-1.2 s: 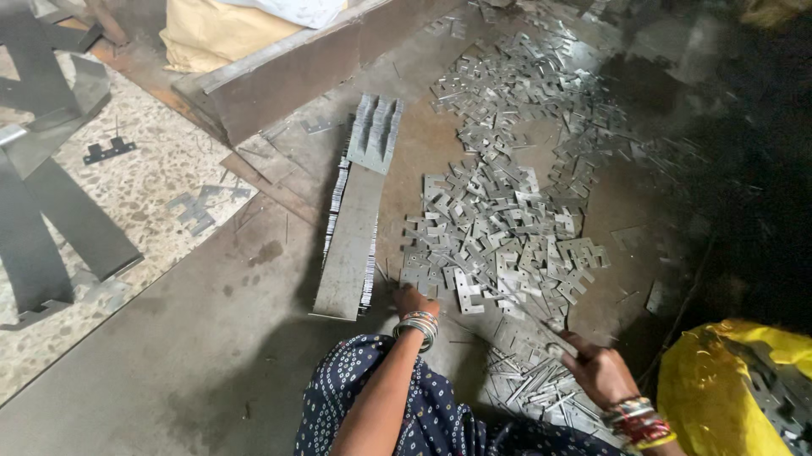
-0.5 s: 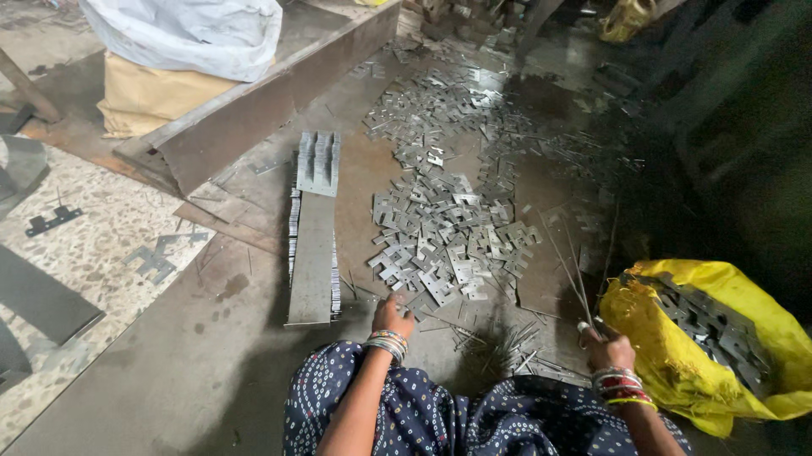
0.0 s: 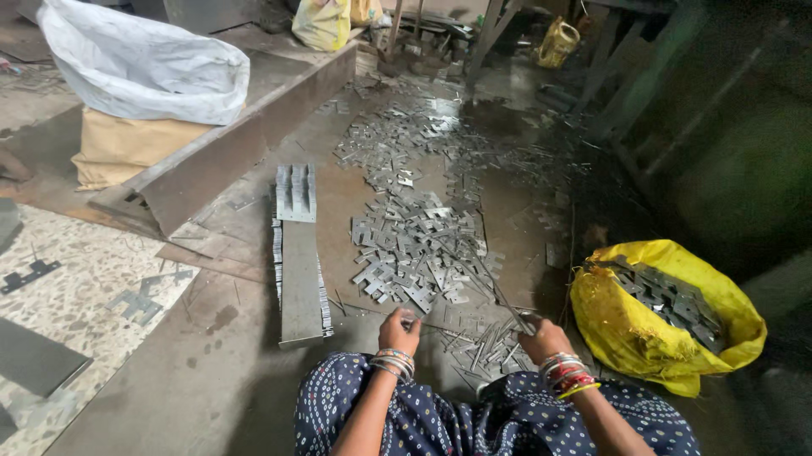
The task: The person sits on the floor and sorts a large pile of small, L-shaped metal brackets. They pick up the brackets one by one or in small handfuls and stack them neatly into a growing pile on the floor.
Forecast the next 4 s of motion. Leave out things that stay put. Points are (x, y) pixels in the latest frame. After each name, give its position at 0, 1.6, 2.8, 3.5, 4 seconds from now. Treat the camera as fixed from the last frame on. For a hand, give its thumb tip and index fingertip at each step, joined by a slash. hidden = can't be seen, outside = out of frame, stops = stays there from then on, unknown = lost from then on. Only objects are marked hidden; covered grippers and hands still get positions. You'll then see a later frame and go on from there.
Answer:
bundle of long thin metal rods: (497, 291) (534, 219) (547, 259) stops
handful of E-shaped metal plates: hidden hidden hidden (368, 297) (401, 313)
right hand: (520, 337)/(526, 317) (586, 326)/(594, 300) (492, 271)/(497, 257) (451, 281)/(461, 268) (427, 316)/(417, 303)

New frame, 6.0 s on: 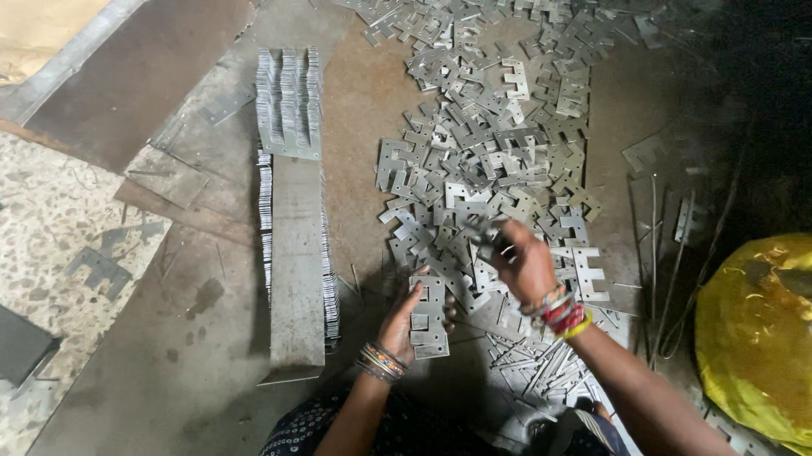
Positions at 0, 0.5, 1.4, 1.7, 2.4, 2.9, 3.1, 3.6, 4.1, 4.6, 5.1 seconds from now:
handful of E-shaped metal plates: (428, 317) (429, 315) (432, 315) (433, 319) (429, 316) (443, 322) (444, 324) (446, 324) (446, 327) (444, 323) (444, 339)
shiny E-shaped metal plate: (587, 274) (587, 274) (587, 274) (587, 274) (587, 274) (587, 269) (587, 268) (446, 322) hidden hidden hidden
left hand: (414, 284)/(431, 272) (406, 282)/(433, 271) (393, 279)/(434, 278) (400, 280)/(440, 278) (391, 277)/(439, 282) (413, 280)/(452, 288) (420, 280)/(457, 283) (418, 281)/(457, 288) (430, 291)/(457, 297) (434, 289)/(456, 288) (446, 300)/(457, 301)
right hand: (498, 255)/(498, 235) (519, 279)/(516, 252) (498, 278)/(507, 248) (500, 253)/(527, 241) (499, 290)/(528, 261) (551, 258)/(554, 235) (584, 274)/(608, 268) (566, 288)/(559, 282) (580, 210)/(577, 187) (569, 264)/(575, 243) (553, 287)/(567, 260)

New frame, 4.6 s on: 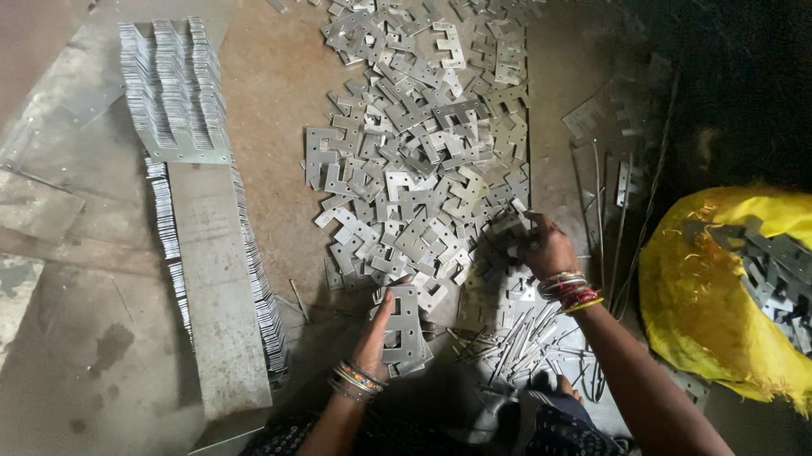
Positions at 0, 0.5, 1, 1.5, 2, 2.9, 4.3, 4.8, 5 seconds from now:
grey E-shaped metal plate: hidden hidden hidden hidden (521, 275) (487, 284) hidden hidden hidden
grey E-shaped metal plate: hidden hidden hidden hidden hidden hidden (466, 264) (400, 313) hidden
left hand: (387, 295)/(411, 289) (401, 304)/(413, 301) (387, 299)/(414, 306) (390, 305)/(403, 295) (393, 303)/(416, 302) (382, 296)/(411, 296) (391, 313)/(401, 305) (392, 311)/(405, 305) (392, 310)/(410, 310)
right hand: (521, 245)/(525, 223) (509, 271)/(520, 243) (483, 296)/(474, 275) (503, 257)/(505, 241) (513, 287)/(528, 264) (493, 295)/(504, 276) (483, 259)/(473, 245) (499, 264)/(491, 238) (500, 258)/(497, 236)

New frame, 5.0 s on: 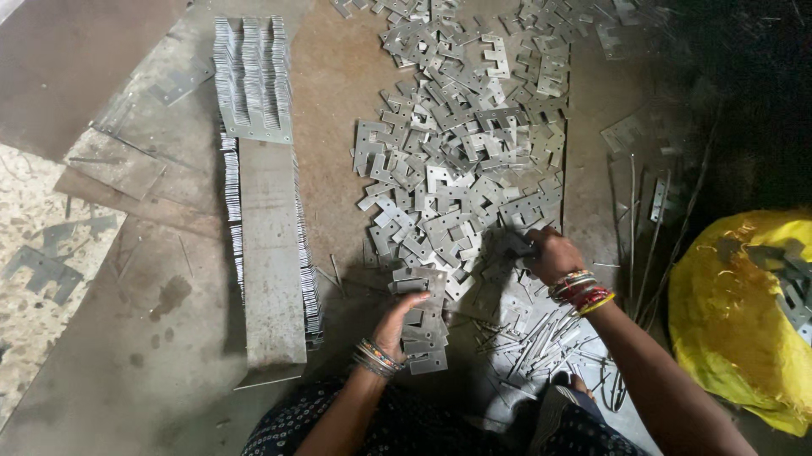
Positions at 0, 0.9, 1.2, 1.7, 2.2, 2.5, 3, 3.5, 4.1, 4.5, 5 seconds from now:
handful of E-shaped metal plates: (422, 319) (427, 320) (422, 323) (422, 326) (423, 331) (416, 331) (420, 328) (420, 329) (426, 330) (418, 331) (428, 336)
shiny E-shaped metal plate: (515, 243) (474, 297) (420, 323) hidden hidden hidden hidden hidden hidden hidden hidden
left hand: (419, 296)/(435, 300) (407, 293)/(426, 293) (403, 291)/(433, 299) (405, 291)/(430, 299) (410, 294)/(437, 302) (406, 292)/(433, 301) (410, 296)/(428, 304) (416, 303)/(428, 298) (406, 294)/(430, 294) (409, 300)/(432, 303) (414, 297)/(437, 299)
right hand: (525, 260)/(523, 239) (515, 279)/(509, 256) (542, 210)/(517, 193) (534, 258)/(543, 232) (512, 294)/(522, 264) (528, 298)/(535, 270) (498, 310)/(502, 289) (528, 293)/(529, 284) (468, 306)/(450, 289) (482, 287)/(496, 270) (458, 305)/(452, 286)

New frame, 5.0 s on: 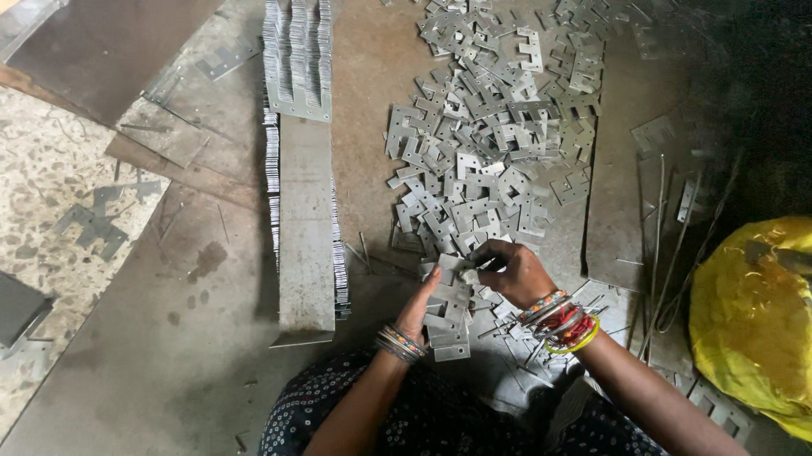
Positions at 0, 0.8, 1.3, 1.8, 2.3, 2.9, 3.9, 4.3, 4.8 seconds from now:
notched metal plate: hidden hidden hidden (536, 269) (455, 267) outside hidden hidden hidden
left hand: (435, 270)/(456, 274) (429, 267)/(442, 267) (406, 256)/(449, 262) (432, 264)/(458, 273) (444, 279)/(459, 278) (436, 271)/(447, 277) (431, 267)/(450, 275) (444, 280)/(454, 283) (436, 272)/(451, 273)
right hand: (479, 278)/(474, 260) (513, 321)/(517, 300) (514, 265)/(522, 245) (531, 272)/(532, 250) (483, 280)/(485, 266) outside (524, 287)/(527, 259) (551, 289)/(557, 275) (516, 300)/(519, 276)

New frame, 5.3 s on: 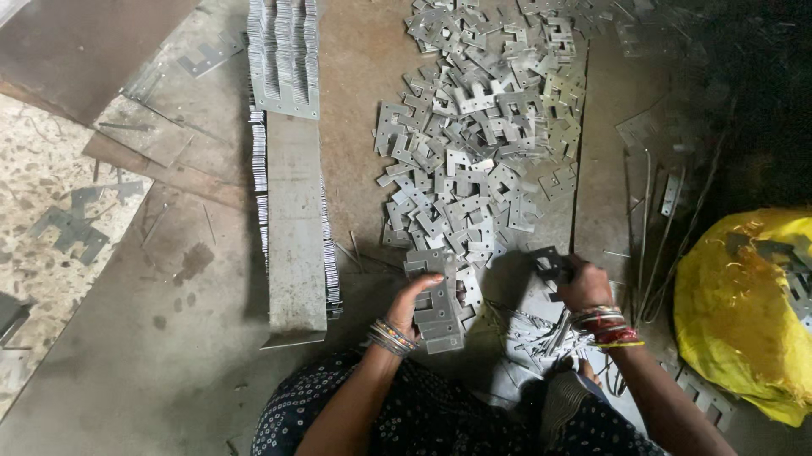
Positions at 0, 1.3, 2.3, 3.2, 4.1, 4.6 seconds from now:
handful of E-shaped metal plates: (435, 301) (334, 262) (292, 253) (287, 134) (292, 115) (292, 115)
left hand: (434, 277)/(450, 279) (325, 291)/(329, 263) (190, 250)/(234, 212) (293, 168)/(285, 115) (424, 171)/(429, 142) (438, 190)/(414, 172)
right hand: (560, 276)/(563, 261) (272, 261)/(261, 205) (305, 290)/(317, 213) (338, 354)/(312, 336) (470, 200)/(468, 169) (481, 245)/(483, 214)

